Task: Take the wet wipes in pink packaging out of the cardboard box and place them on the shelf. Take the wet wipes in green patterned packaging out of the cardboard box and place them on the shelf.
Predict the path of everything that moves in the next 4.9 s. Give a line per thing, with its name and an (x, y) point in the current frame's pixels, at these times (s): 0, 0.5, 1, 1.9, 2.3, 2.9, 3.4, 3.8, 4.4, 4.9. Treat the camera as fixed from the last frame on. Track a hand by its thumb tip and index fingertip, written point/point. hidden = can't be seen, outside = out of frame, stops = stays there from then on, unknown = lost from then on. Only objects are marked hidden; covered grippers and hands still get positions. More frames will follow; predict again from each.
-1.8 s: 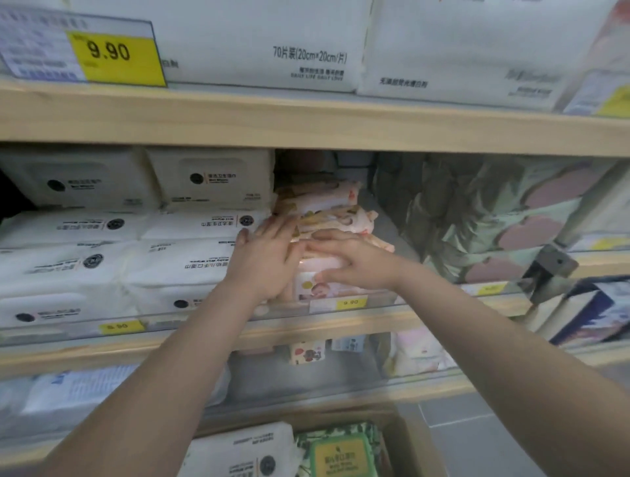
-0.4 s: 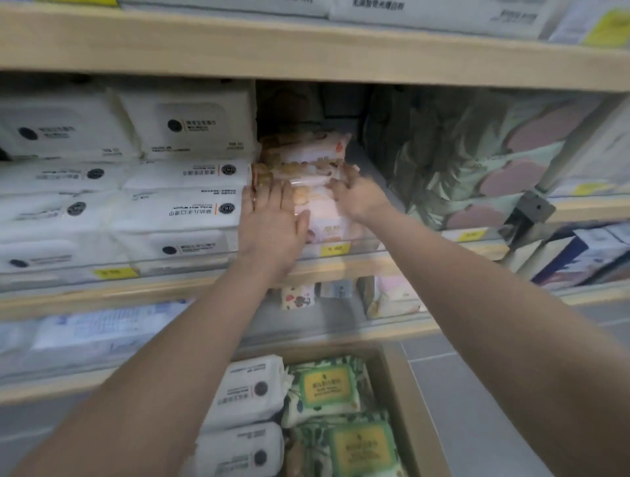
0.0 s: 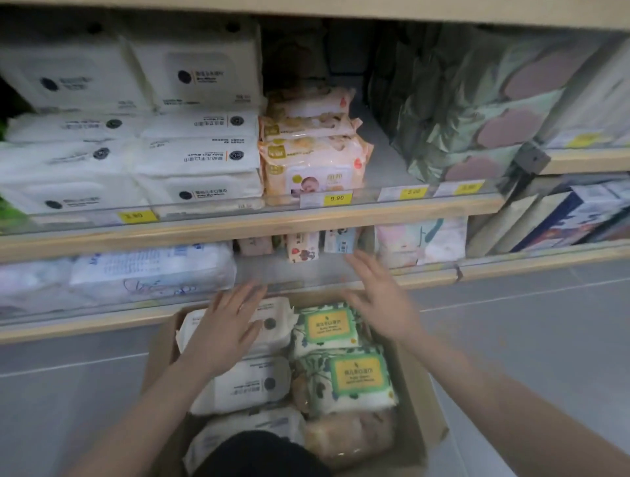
green patterned wipes pack: (349, 380) (336, 381) (314, 349) (289, 304) (284, 310) (253, 305) (253, 307) (255, 306) (273, 248) (299, 110)
green patterned wipes pack: (330, 328) (330, 328) (330, 328) (330, 328) (330, 328) (318, 338) (327, 351) (327, 355) (393, 227) (392, 149)
left hand: (262, 316)/(262, 291) (250, 371)/(258, 323) (290, 334)/(276, 292) (281, 347)/(260, 278) (278, 354)/(266, 274) (257, 337)/(238, 276) (255, 339)/(236, 283) (254, 339)/(238, 279) (282, 290)/(258, 212) (294, 149)/(282, 60)
right hand: (341, 290)/(344, 253) (349, 411)/(339, 350) (323, 387)/(319, 321) (298, 340)/(300, 260) (289, 348)/(289, 273) (323, 352)/(327, 300) (318, 361)/(326, 326) (319, 372)/(315, 321) (404, 261)/(400, 190) (399, 161)/(386, 109)

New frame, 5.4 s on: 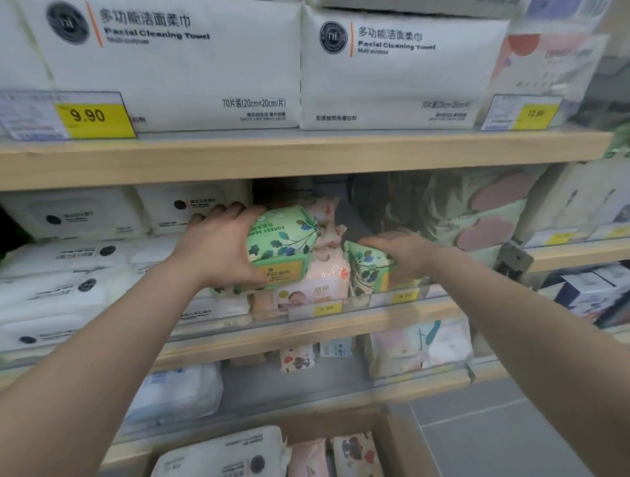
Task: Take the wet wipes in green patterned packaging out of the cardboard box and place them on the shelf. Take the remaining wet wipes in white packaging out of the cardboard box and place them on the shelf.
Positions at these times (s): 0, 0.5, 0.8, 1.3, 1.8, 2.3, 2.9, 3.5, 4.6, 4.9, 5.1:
green patterned wipes pack: (276, 246) (274, 245) (303, 261) (370, 295) (382, 291) (385, 210) (387, 232) stops
green patterned wipes pack: (374, 268) (379, 263) (390, 272) stops
white wipes pack: outside outside outside outside outside outside outside outside outside (301, 472) (314, 474)
white wipes pack: (222, 456) (222, 456) (222, 456) (222, 456) (222, 456) (222, 456) (222, 456) (222, 456) (222, 456) outside outside
left hand: (267, 278)/(263, 203) (271, 278)/(259, 202) (305, 302)/(282, 223) (387, 324)/(302, 242) (396, 321)/(370, 290) (408, 227)/(364, 213) (382, 277)/(336, 240) outside outside outside outside
right hand: (382, 282)/(359, 235) (353, 272)/(360, 233) (325, 290)/(343, 218) (393, 307)/(399, 254) (408, 298)/(415, 255) (451, 283)/(447, 270) (442, 301)/(442, 274) (280, 458)/(273, 412) outside/(233, 443) outside/(328, 421) outside/(345, 433)

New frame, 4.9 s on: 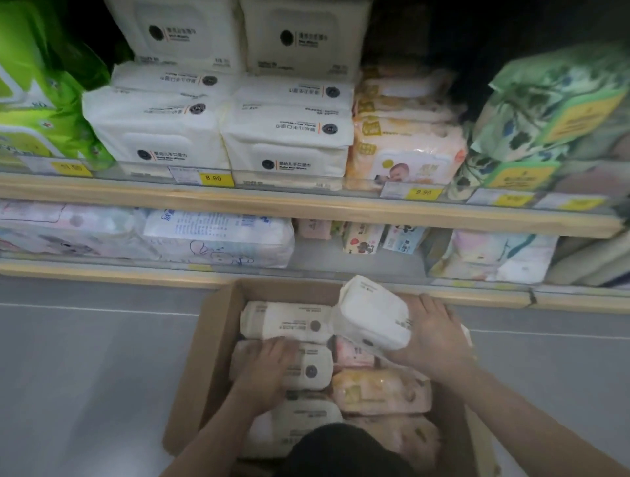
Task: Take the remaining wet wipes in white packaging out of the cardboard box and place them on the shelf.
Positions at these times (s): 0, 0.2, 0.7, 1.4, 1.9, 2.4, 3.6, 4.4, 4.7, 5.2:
white wipes pack: (379, 320) (385, 326) (387, 333) (345, 205) (110, 53) (108, 52) (135, 33) stops
white wipes pack: (285, 365) (287, 363) (285, 365) (147, 289) outside outside (108, 257) (273, 83) (279, 75) (292, 70)
left hand: (289, 383)/(299, 336) (291, 381)/(304, 338) (293, 382)/(306, 331) (189, 300)/(189, 215) (54, 255)/(13, 173) (65, 248)/(22, 176) (129, 256)/(116, 182) (237, 131)/(202, 56) (232, 136)/(199, 52) (232, 178)/(213, 104)
right hand: (381, 349)/(396, 294) (387, 358)/(408, 308) (388, 368)/(410, 316) (353, 255)/(379, 161) (141, 105)/outside (162, 87)/(82, 25) (150, 255)/(152, 193) (304, 92)/(321, 46) (277, 142)/(258, 48) (289, 126)/(274, 44)

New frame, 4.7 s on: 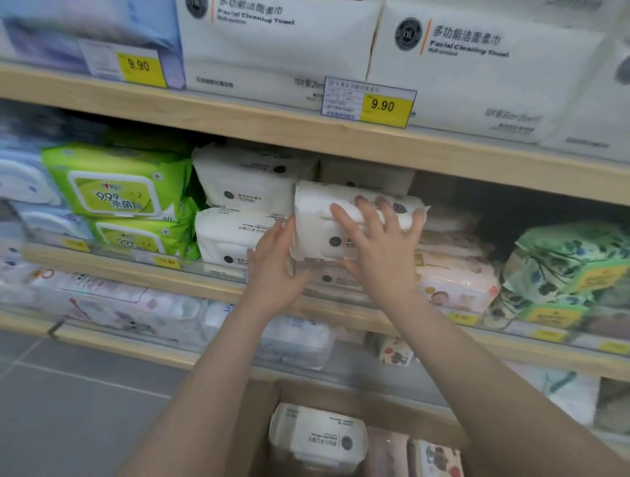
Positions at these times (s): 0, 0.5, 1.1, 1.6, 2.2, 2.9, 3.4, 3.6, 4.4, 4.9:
white wipes pack: (354, 224) (359, 217) (359, 200) (355, 194) (359, 199) stops
left hand: (313, 263)/(302, 207) (298, 288)/(296, 233) (298, 294)/(293, 237) (298, 294)/(292, 238) (320, 336)/(326, 304) outside outside/(235, 466) outside/(239, 462) (355, 451)/(346, 441) (355, 427)/(339, 408)
right hand: (342, 266)/(342, 206) (352, 254)/(352, 203) (353, 240)/(353, 188) (342, 222)/(341, 173) (386, 367)/(382, 313) outside outside outside outside outside/(447, 457)

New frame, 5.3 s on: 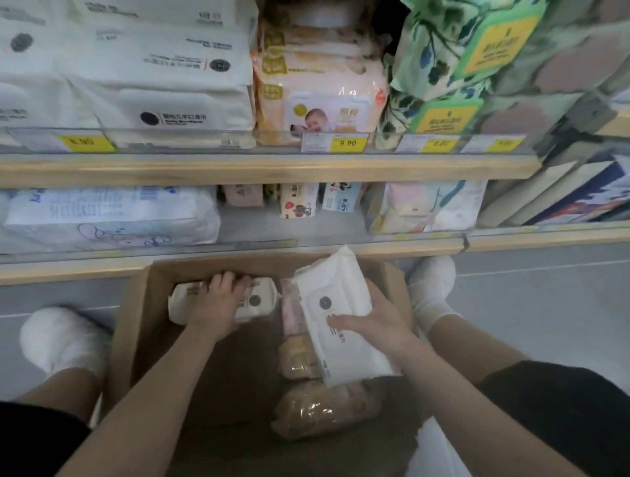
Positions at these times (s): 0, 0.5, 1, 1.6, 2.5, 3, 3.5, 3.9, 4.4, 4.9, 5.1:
white wipes pack: (342, 317) (351, 322) (325, 293) outside outside outside outside outside outside stops
white wipes pack: (224, 301) (222, 339) (136, 302) outside outside outside outside outside (58, 239) (139, 193) (138, 204)
left hand: (243, 320)/(248, 273) (238, 362)/(258, 310) (145, 371)/(158, 251) outside outside outside outside outside outside outside outside
right hand: (329, 322)/(345, 284) (337, 337)/(351, 283) (319, 344)/(342, 221) outside outside outside outside outside (19, 289)/(33, 169) (131, 198)/(163, 133) (114, 236)/outside

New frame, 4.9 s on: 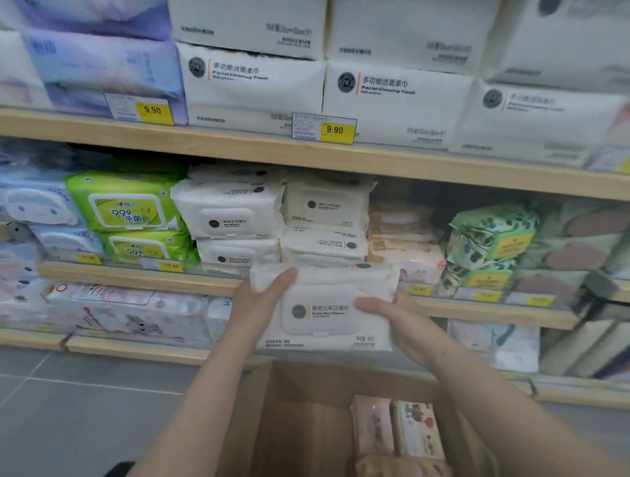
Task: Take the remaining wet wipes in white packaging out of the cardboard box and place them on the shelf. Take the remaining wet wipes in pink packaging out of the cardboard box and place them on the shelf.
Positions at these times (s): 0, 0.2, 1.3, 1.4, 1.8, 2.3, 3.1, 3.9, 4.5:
white wipes pack: (325, 307) (326, 312) (328, 218) stops
pink baby wipes pack: outside outside outside outside outside outside outside outside (315, 423)
pink baby wipes pack: (402, 468) (402, 468) (402, 468) (402, 468) (402, 468) (402, 468) outside outside (411, 421)
left hand: (297, 272)/(284, 272) (321, 278)/(295, 268) (330, 293)/(328, 273) (345, 328)/(346, 308) (379, 460)/(382, 434) outside (280, 467)/(286, 465) outside/(318, 467) (297, 441)/(321, 391)
right hand: (349, 307)/(348, 282) (339, 322)/(366, 238) (354, 260)/(346, 219) (376, 296)/(368, 257) (409, 453)/(402, 411) outside outside outside/(375, 466) (412, 455)/(413, 391)

